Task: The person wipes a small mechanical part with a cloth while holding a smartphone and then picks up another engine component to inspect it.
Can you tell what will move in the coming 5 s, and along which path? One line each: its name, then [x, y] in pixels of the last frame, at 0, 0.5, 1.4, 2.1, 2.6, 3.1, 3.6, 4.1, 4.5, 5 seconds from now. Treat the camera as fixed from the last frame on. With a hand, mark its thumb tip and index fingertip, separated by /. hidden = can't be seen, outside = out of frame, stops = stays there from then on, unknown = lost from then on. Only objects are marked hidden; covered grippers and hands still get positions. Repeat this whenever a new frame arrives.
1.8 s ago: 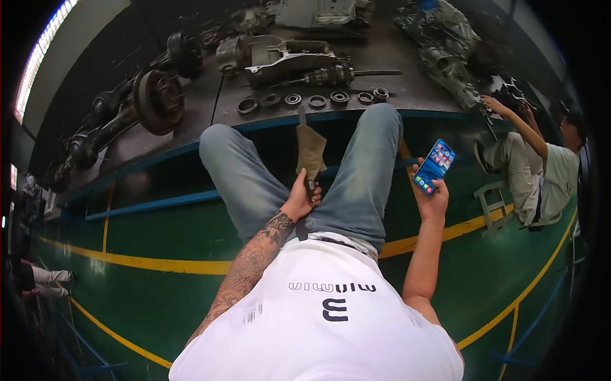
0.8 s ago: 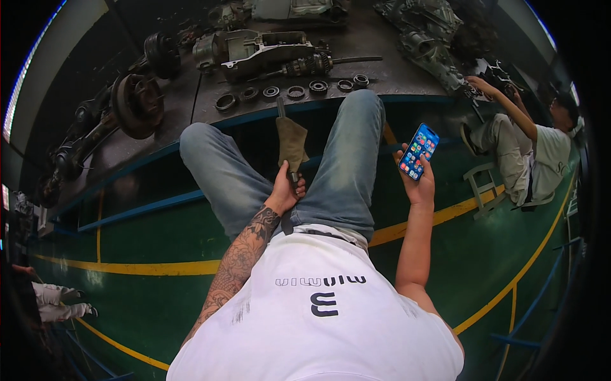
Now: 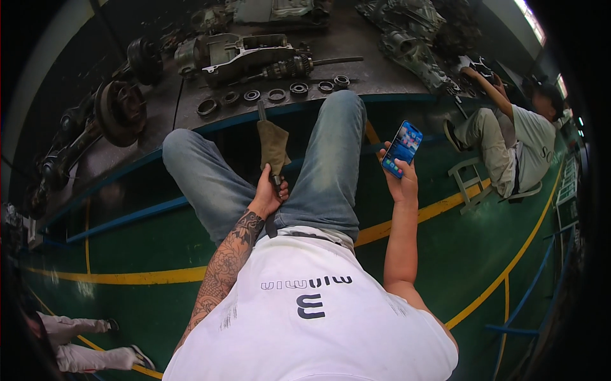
right hand: [397, 161]/[401, 141] [403, 163]/[400, 140] [394, 157]/[396, 143] [401, 158]/[396, 144] [406, 154]/[400, 152] [413, 153]/[404, 152] [410, 155]/[398, 143] [400, 160]/[394, 141] [398, 161]/[393, 141] [395, 163]/[390, 143]

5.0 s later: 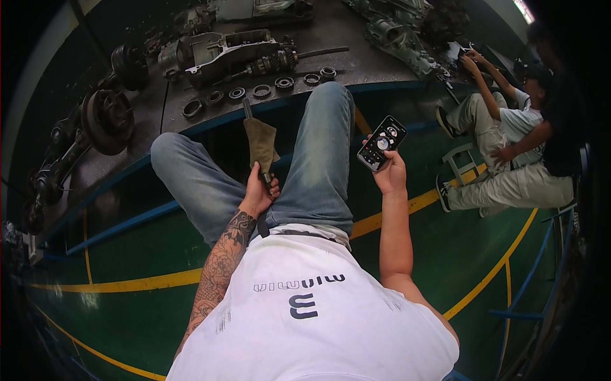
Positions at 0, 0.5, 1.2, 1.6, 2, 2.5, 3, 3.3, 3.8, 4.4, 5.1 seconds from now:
smartphone: [382, 144] [381, 143] [379, 143] [381, 143] [387, 143] [387, 143] [388, 142] [389, 142] [389, 143] [392, 143] [399, 145]
right hand: [386, 154]/[380, 133] [383, 162]/[382, 132] [383, 161]/[380, 131] [384, 160]/[383, 132] [390, 160]/[387, 133] [391, 157]/[388, 132] [383, 163]/[389, 132] [386, 160]/[389, 131] [394, 155]/[386, 133] [410, 145]/[391, 130] [416, 147]/[397, 132]

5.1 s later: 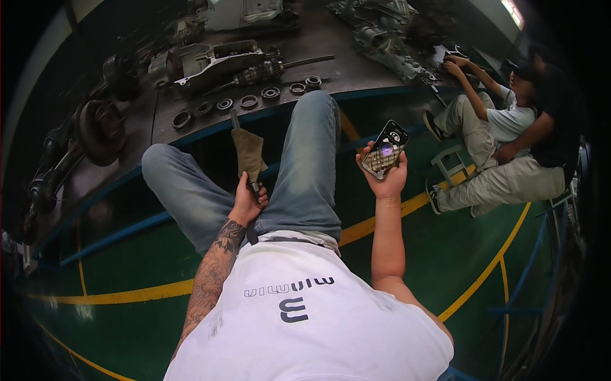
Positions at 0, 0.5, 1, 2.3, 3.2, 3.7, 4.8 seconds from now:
smartphone: [385, 150] [394, 151] [395, 149] [519, 243] [453, 163] [457, 165] [397, 141]
right hand: [402, 151]/[382, 137] [411, 153]/[390, 139] [416, 155]/[394, 137] [514, 273]/[528, 212] [472, 184]/[460, 149] [473, 179]/[459, 156] [406, 141]/[397, 131]

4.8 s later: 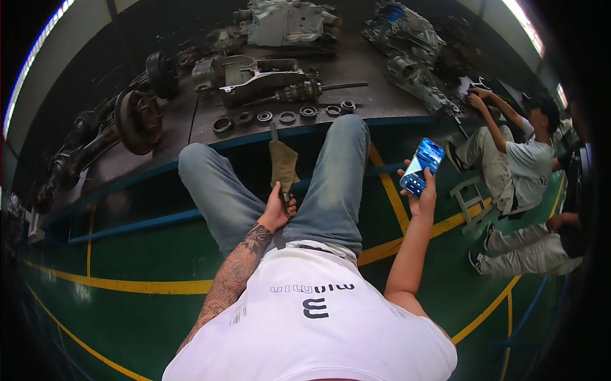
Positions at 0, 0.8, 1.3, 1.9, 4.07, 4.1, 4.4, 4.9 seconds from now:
smartphone: [421, 168] [423, 167] [414, 166] [404, 165] [398, 167] stops
olive-brown cloth: [283, 165] [285, 161] [279, 157] [264, 149] [289, 113] [289, 113] stops
steel shaft: [280, 166] [285, 165] [277, 162] [266, 152] [254, 84] stops
left hand: [278, 181]/[291, 195] [284, 180]/[299, 185] [274, 175]/[283, 177] [267, 162]/[276, 166] [271, 112]/[266, 90] [271, 112]/[266, 90] [268, 114]/[268, 93] [267, 120]/[273, 97]
right hand: [429, 168]/[422, 159] [431, 169]/[423, 159] [424, 168]/[412, 159] [414, 168]/[402, 159] [410, 169]/[397, 160] stops

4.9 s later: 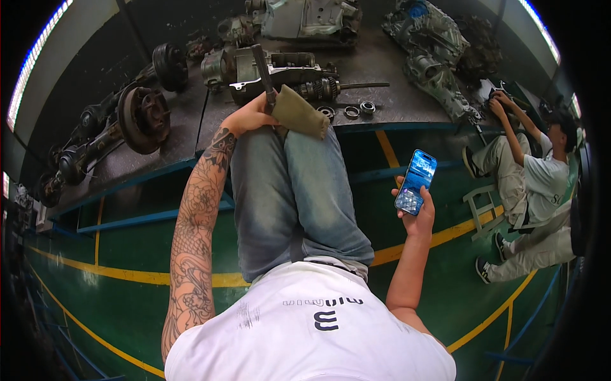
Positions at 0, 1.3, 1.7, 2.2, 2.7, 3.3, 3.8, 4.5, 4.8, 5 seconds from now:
smartphone: [415, 183] [343, 193] [316, 210] [318, 210] [317, 210] [291, 197] [302, 206] stops
olive-brown cloth: [299, 112] [275, 119] [234, 78] [275, 92] [276, 67] [279, 90] [293, 99] [282, 78] [287, 103] [284, 80]
steel shaft: [268, 86] [270, 85] [270, 85] [270, 85] [273, 90] [278, 98] [281, 86] [275, 94] [272, 88] [276, 93]
left hand: [280, 123]/[286, 98] [256, 112]/[254, 113] [233, 91]/[228, 92] [264, 102]/[261, 90] [273, 55]/[271, 48] [274, 79]/[275, 72] [287, 91]/[289, 83] [278, 69]/[280, 63] [290, 99]/[291, 90] [282, 73]/[285, 69]
right hand: [426, 186]/[412, 174] [353, 196]/[341, 184] [323, 214]/[310, 201] [327, 212]/[313, 201] [326, 213]/[312, 201] [300, 218]/[289, 195] [307, 231]/[295, 202] [308, 222]/[294, 201] stops

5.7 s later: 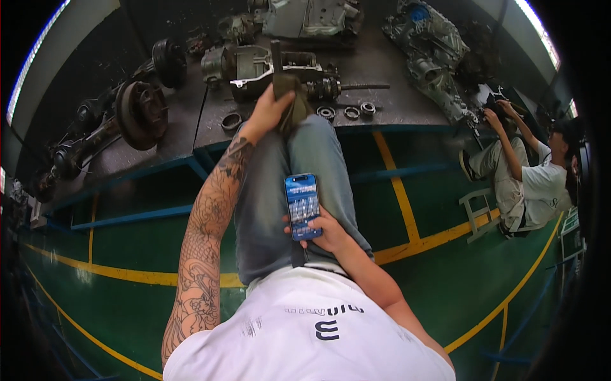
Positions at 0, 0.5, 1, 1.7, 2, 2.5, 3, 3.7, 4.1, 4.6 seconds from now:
olive-brown cloth: [291, 102] [288, 88] [284, 105] [290, 115] [287, 115] [287, 115] [289, 117] [286, 101] [285, 90] [287, 104]
steel shaft: [281, 86] [276, 85] [276, 104] [279, 98] [275, 100] [275, 99] [276, 99] [282, 110] stops
left hand: [292, 90]/[291, 82] [283, 72]/[286, 68] [279, 89]/[285, 85] [290, 98]/[293, 92] [284, 95]/[286, 91] [283, 100]/[286, 97] [285, 102]/[288, 98] [285, 88]/[286, 85] [284, 81]/[287, 78] [285, 91]/[288, 88]
right hand: [312, 225]/[296, 202] [309, 222]/[294, 201] [306, 222]/[292, 201] [305, 220]/[292, 201] [305, 217]/[296, 197] [324, 204]/[296, 198] [325, 204]/[296, 201] [322, 206]/[293, 203] [322, 207]/[294, 203] [319, 210]/[293, 204]

